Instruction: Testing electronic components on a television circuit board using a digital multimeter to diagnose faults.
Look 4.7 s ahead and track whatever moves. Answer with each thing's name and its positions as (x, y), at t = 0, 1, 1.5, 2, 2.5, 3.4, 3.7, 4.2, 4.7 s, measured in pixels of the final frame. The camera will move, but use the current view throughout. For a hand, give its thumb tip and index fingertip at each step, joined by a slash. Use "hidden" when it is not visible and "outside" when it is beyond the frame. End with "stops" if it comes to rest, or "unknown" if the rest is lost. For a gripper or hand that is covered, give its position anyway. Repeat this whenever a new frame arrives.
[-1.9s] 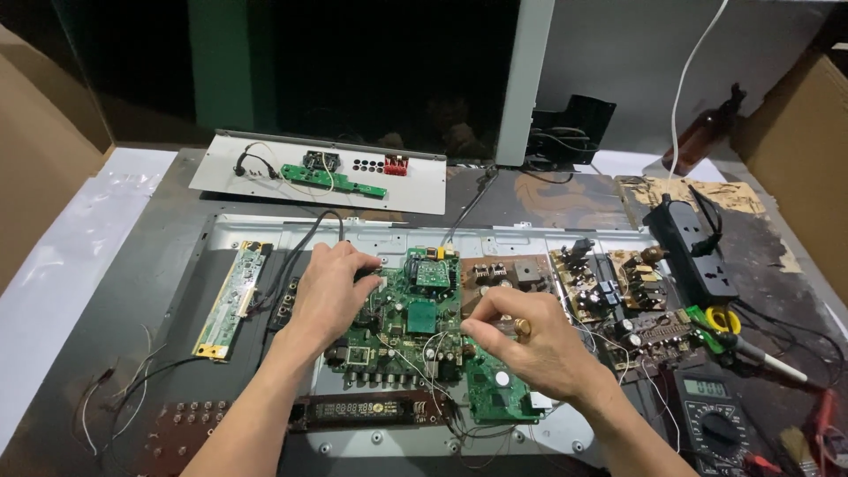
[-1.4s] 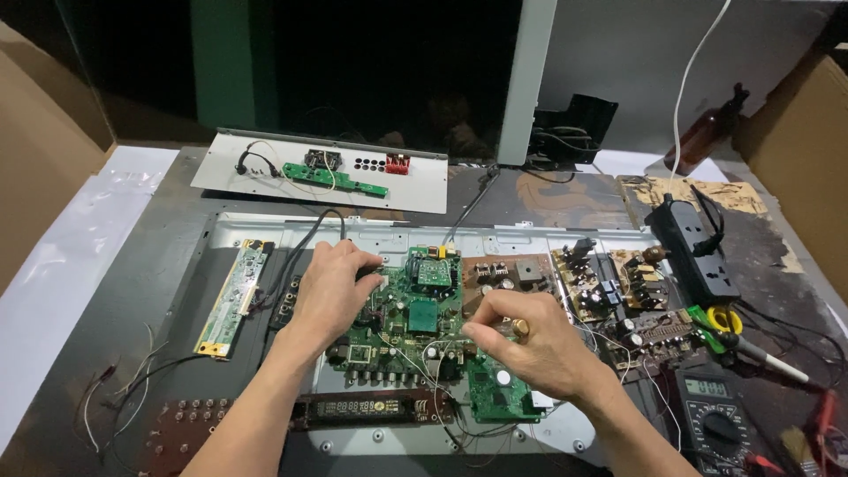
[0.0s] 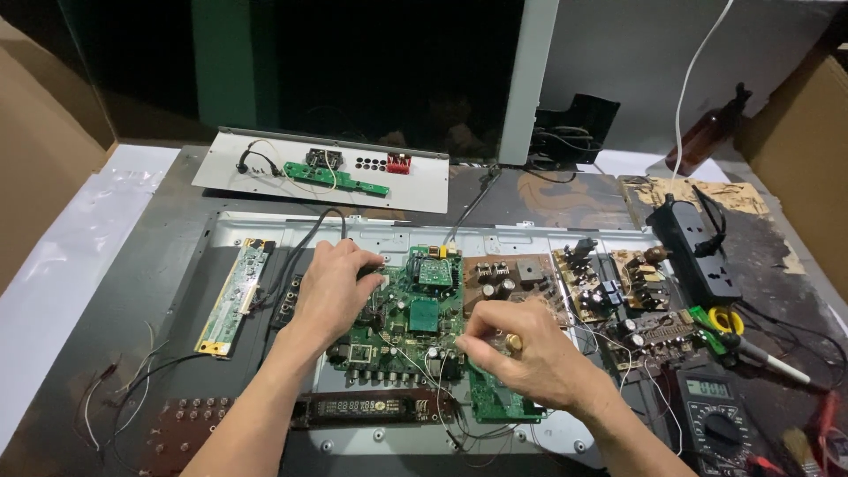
small screwdriver with translucent amber handle: (488, 338) (483, 343) (483, 340) (479, 343) (476, 347) (470, 351) (472, 349) (488, 313) (478, 324)
right hand: (460, 342)/(473, 354) (455, 344)/(463, 352) (455, 344)/(459, 347) (453, 347)/(457, 350) (445, 349)/(451, 353) (438, 357)/(444, 358) (445, 353)/(452, 359) (466, 322)/(468, 316) (457, 329)/(460, 326)

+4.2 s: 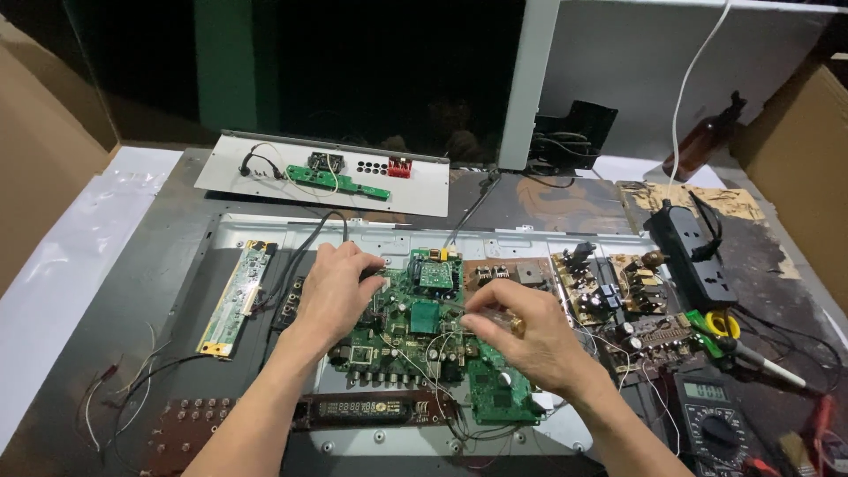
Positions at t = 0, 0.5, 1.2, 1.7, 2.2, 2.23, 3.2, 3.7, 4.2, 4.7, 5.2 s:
small screwdriver with translucent amber handle: (489, 315) (479, 326) (486, 317) (485, 321) (485, 316) (486, 315) (475, 333) (480, 326) stops
right hand: (467, 324)/(469, 318) (458, 331)/(461, 328) (463, 320)/(458, 315) (463, 327)/(463, 322) (460, 318)/(462, 319) (462, 318)/(464, 318) (454, 327)/(461, 335) (456, 326)/(461, 331) (456, 326)/(460, 327) (459, 312)/(463, 322) (459, 324)/(458, 319)

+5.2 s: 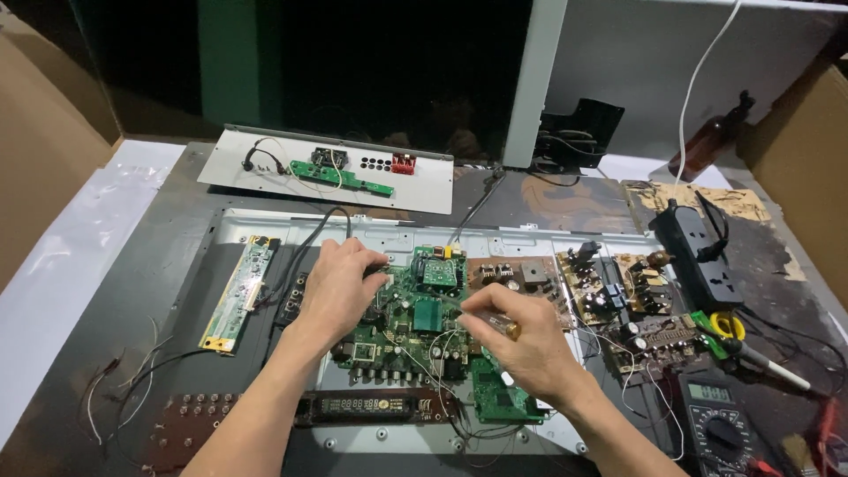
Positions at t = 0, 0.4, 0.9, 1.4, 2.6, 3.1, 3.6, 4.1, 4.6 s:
small screwdriver with translucent amber handle: (486, 318) (489, 316) (484, 316) (512, 307) (487, 315) (485, 316) (491, 309) (460, 341) (489, 315)
right hand: (463, 322)/(462, 317) (467, 326)/(461, 313) (467, 324)/(456, 315) (483, 311)/(478, 305) (462, 315)/(460, 316) (461, 315)/(463, 316) (466, 308)/(466, 310) (441, 330)/(446, 338) (464, 315)/(465, 314)

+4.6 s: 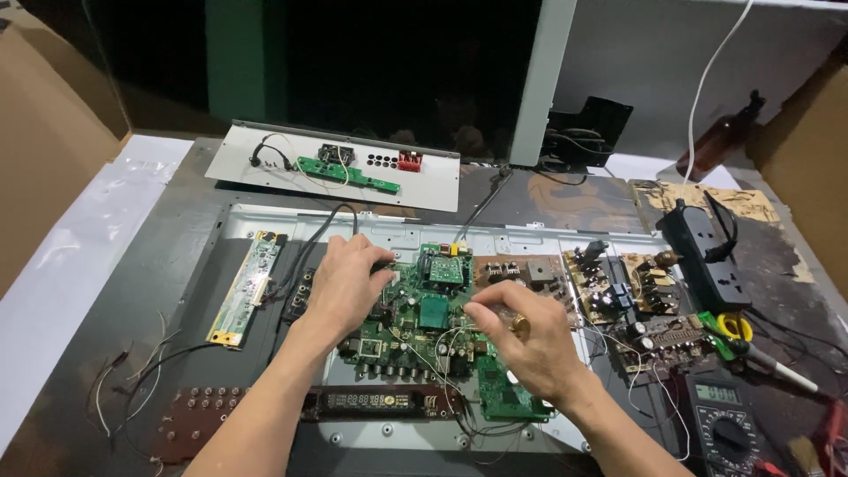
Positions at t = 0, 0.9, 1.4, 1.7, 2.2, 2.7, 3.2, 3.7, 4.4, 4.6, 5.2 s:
small screwdriver with translucent amber handle: (496, 313) (499, 304) (506, 304) (506, 304) (510, 301) (503, 311) (493, 316) (484, 319) (500, 312) (498, 311) (491, 315)
right hand: (471, 312)/(471, 311) (474, 305)/(472, 305) (478, 305)/(477, 306) (480, 305)/(479, 305) (482, 298)/(482, 302) (478, 309)/(477, 311) (468, 316)/(468, 316) (462, 322)/(462, 322) (476, 313)/(475, 315) (474, 312)/(473, 313) (467, 316)/(465, 314)

